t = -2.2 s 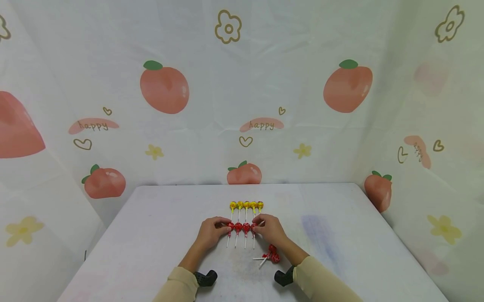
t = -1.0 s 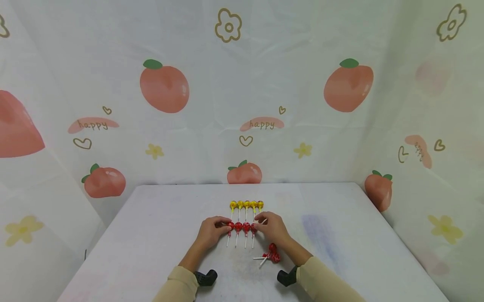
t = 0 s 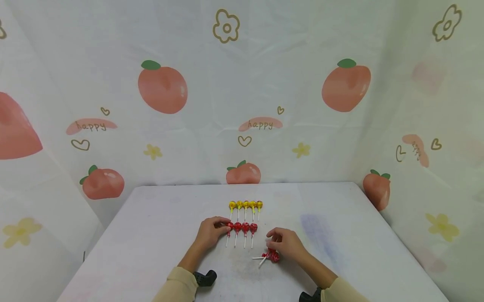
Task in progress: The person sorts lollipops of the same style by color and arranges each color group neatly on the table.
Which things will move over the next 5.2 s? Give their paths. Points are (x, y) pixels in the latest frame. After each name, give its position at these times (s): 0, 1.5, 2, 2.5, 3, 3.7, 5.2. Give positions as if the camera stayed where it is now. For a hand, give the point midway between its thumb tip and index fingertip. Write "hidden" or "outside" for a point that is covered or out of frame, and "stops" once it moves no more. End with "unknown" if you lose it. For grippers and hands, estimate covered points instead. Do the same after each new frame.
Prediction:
red lollipop with white stick: (269, 252) (267, 252) (267, 254) (268, 245) (266, 232) (262, 230) (260, 231)
right hand: (264, 243) (261, 247) (258, 248) (258, 242) (259, 229) stops

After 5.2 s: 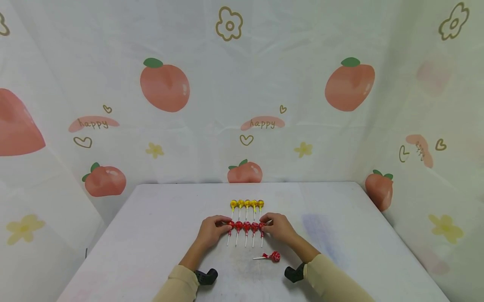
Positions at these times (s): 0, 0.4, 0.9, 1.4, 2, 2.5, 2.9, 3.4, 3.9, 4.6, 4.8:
red lollipop with white stick: (272, 257) (272, 257) (272, 257) (272, 257) (272, 255) (273, 252) (276, 242) (276, 230) (272, 228) stops
right hand: (258, 228) (258, 228) (261, 225) (265, 239) (269, 259) (272, 257) (273, 242) (270, 229) (267, 226) stops

